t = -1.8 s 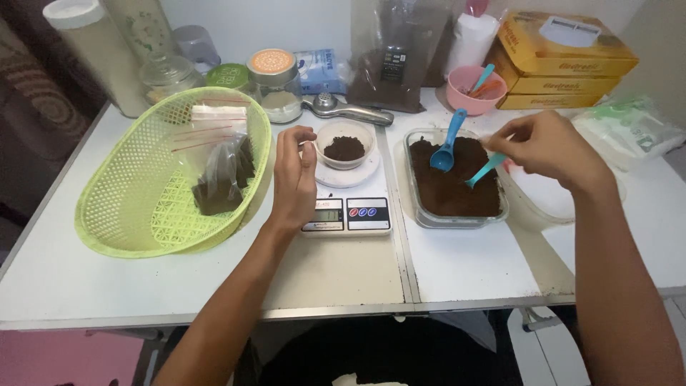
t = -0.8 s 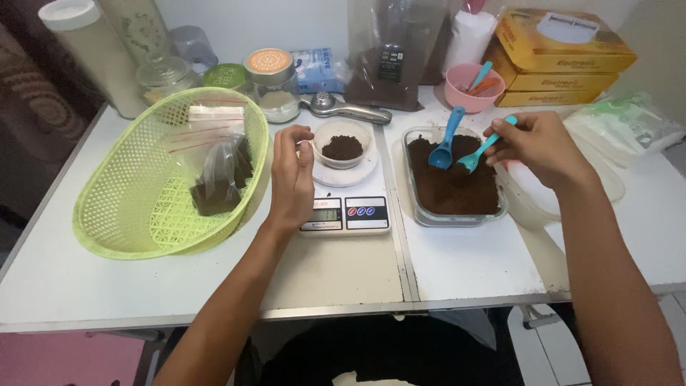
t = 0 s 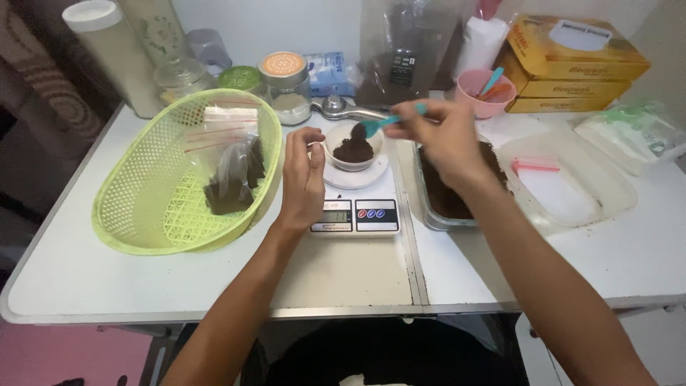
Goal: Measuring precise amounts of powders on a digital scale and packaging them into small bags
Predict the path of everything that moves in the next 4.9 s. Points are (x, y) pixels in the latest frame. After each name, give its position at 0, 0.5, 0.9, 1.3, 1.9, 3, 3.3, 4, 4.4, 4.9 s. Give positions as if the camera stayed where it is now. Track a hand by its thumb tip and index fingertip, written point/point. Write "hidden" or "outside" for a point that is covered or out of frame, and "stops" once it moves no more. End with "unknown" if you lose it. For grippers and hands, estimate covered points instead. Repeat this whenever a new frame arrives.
teal plastic spoon: (386, 121) (457, 116) (488, 153) (482, 157) (486, 155) (459, 121) (379, 113) (452, 115) (482, 132) (471, 160)
right hand: (402, 105)/(396, 109) (482, 92)/(469, 102) (498, 123)/(493, 143) (487, 131)/(484, 149) (495, 131)/(489, 146) (471, 99)/(465, 111) (391, 94)/(388, 104) (472, 84)/(460, 103) (503, 93)/(506, 128) (478, 126)/(477, 151)

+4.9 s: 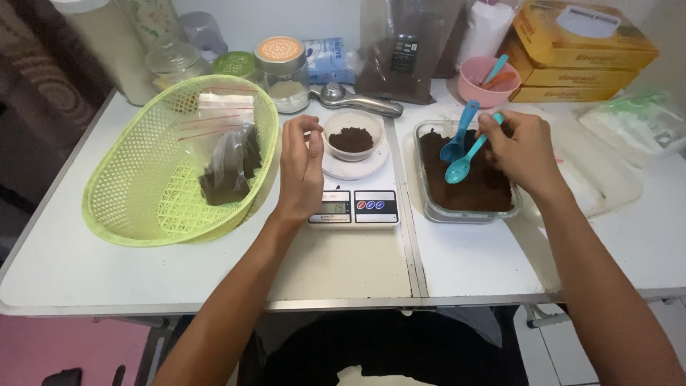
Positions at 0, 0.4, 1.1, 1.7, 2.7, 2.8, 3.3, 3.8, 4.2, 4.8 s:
teal plastic spoon: (474, 150) (468, 155) (441, 114) (374, 111) (472, 134) (473, 137) (474, 152) (503, 143) stops
small clear zip bag with red seal: hidden hidden hidden hidden hidden hidden hidden (552, 182) (542, 181) (494, 141)
left hand: (314, 134)/(322, 129) (311, 133)/(318, 131) (313, 134)/(321, 131) (313, 134)/(320, 129) (313, 133)/(315, 119) (313, 134)/(315, 120) (314, 134)/(317, 119) (318, 136)/(325, 125) (320, 135)/(329, 123) (384, 156)/(382, 124)
right hand: (482, 115)/(480, 141) (470, 124)/(473, 148) (458, 80)/(458, 107) (389, 99)/(390, 106) (497, 90)/(488, 119) (493, 96)/(485, 126) (469, 128)/(493, 154) (527, 172)/(569, 173) (557, 160)/(568, 159) (531, 127)/(551, 109)

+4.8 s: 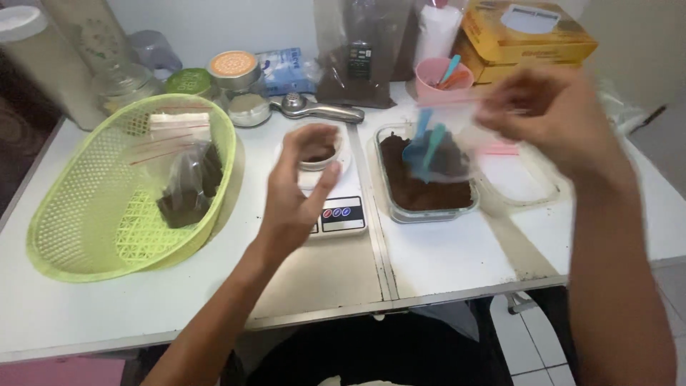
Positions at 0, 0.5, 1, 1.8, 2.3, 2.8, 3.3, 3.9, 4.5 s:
small clear zip bag with red seal: (445, 139) (361, 184) (364, 200) (367, 205) (372, 218) (367, 234) (363, 231) (359, 224) (352, 228)
left hand: (336, 163)/(331, 131) (358, 176)/(350, 166) (363, 178)/(355, 175) (363, 185)/(360, 182) (360, 168)/(367, 192) (354, 184)/(354, 212) (356, 192)/(347, 226) (351, 204)/(348, 221) (337, 207)/(315, 218)
right hand: (477, 123)/(493, 104) (368, 167)/(369, 140) (370, 169)/(368, 159) (369, 183)/(372, 174) (377, 192)/(374, 187) (358, 202)/(355, 205) (358, 218)/(353, 220) (357, 198)/(356, 204) (357, 220)/(363, 227)

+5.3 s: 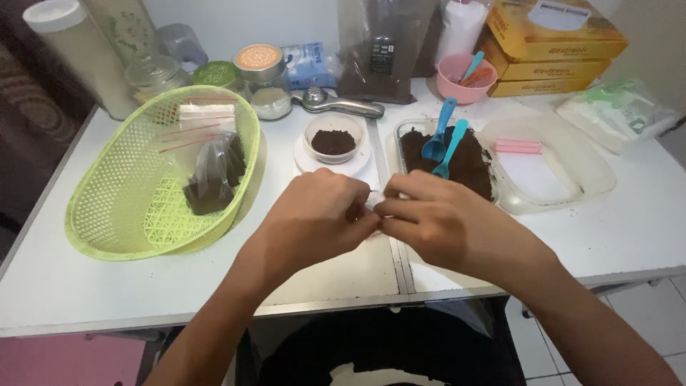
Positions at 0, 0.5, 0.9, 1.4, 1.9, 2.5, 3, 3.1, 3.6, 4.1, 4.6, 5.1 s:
small clear zip bag with red seal: (376, 206) (378, 219) (373, 195) (368, 213) (372, 218) (374, 222) (383, 222) (384, 226) (371, 228) (391, 169) (407, 161) (394, 161)
left hand: (365, 215)/(344, 225) (366, 219)/(344, 226) (391, 238)/(392, 182) (373, 240)/(377, 222) (381, 254)/(384, 234) (371, 252)/(377, 225) (381, 260)/(388, 236) (388, 266)/(392, 240) (380, 257)/(393, 233) (373, 183)/(368, 166) (371, 157)/(364, 157) (333, 136)/(329, 136)
right hand: (385, 212)/(396, 227) (372, 243)/(393, 241) (387, 202)/(371, 199) (383, 231)/(387, 225) (390, 250)/(367, 246) (392, 249)/(370, 252) (379, 240)/(384, 253) (381, 241)/(379, 252) (377, 259)/(388, 268) (411, 166)/(373, 165) (429, 127)/(389, 142) (433, 129)/(381, 138)

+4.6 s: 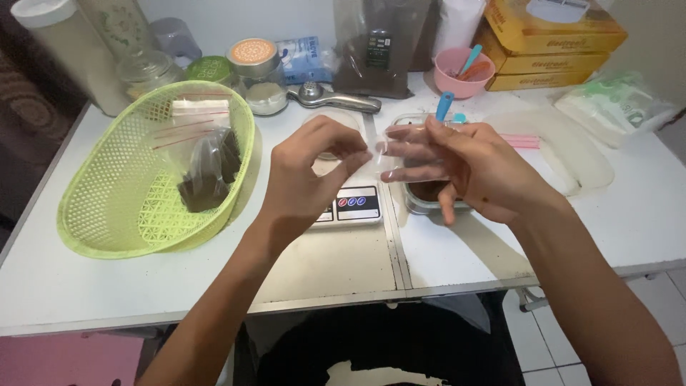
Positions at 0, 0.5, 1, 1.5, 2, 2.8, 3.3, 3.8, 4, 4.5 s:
teal plastic spoon: (459, 119) (459, 119) (459, 119) (459, 119) (429, 142) (452, 125) (402, 111) (354, 112) (348, 126) (362, 115)
small clear zip bag with red seal: (405, 157) (392, 158) (381, 185) (320, 161) (308, 163) (292, 151) (292, 153) (291, 152) (290, 149) (297, 151)
left hand: (368, 153)/(361, 153) (330, 131)/(326, 132) (368, 168)/(375, 159) (349, 159)/(324, 129) (342, 177)/(297, 125) (317, 142)/(291, 119) (317, 143)/(292, 126) (310, 142)/(291, 130) (309, 142)/(290, 129) (322, 150)/(302, 133)
right hand: (428, 122)/(387, 138) (431, 124)/(379, 134) (389, 181)/(358, 200) (453, 113)/(443, 102) (431, 141)/(441, 130) (450, 118)/(464, 126) (416, 106)/(407, 106) (362, 96)/(359, 109) (355, 111)/(349, 124) (379, 104)/(368, 111)

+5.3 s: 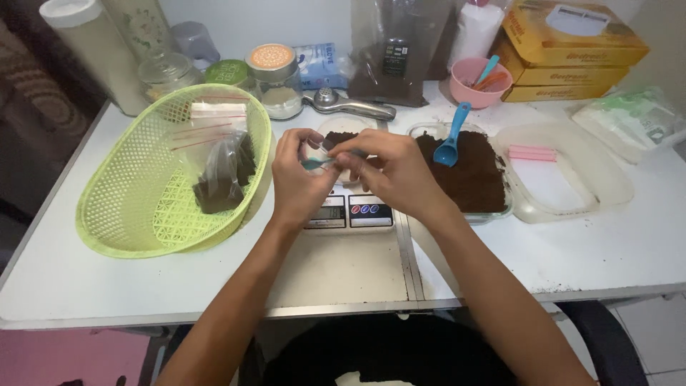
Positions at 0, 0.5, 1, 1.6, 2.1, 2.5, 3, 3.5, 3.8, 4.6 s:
teal plastic spoon: (331, 160) (376, 129) (360, 147) (375, 125) (339, 152) (372, 122) (361, 148) (380, 129) (372, 131) (371, 129)
left hand: (342, 157)/(320, 139) (329, 152)/(313, 139) (333, 154)/(318, 140) (334, 157)/(319, 141) (338, 159)/(321, 142) (329, 156)/(315, 140) (323, 152)/(310, 140) (330, 159)/(316, 142) (334, 159)/(317, 141) (322, 149)/(307, 138)
right hand: (338, 153)/(331, 150) (382, 128)/(377, 123) (369, 141)/(358, 145) (395, 116)/(383, 123) (350, 150)/(344, 146) (386, 119)/(381, 114) (365, 147)/(357, 147) (393, 124)/(384, 124) (386, 122)/(375, 122) (381, 124)/(378, 124)

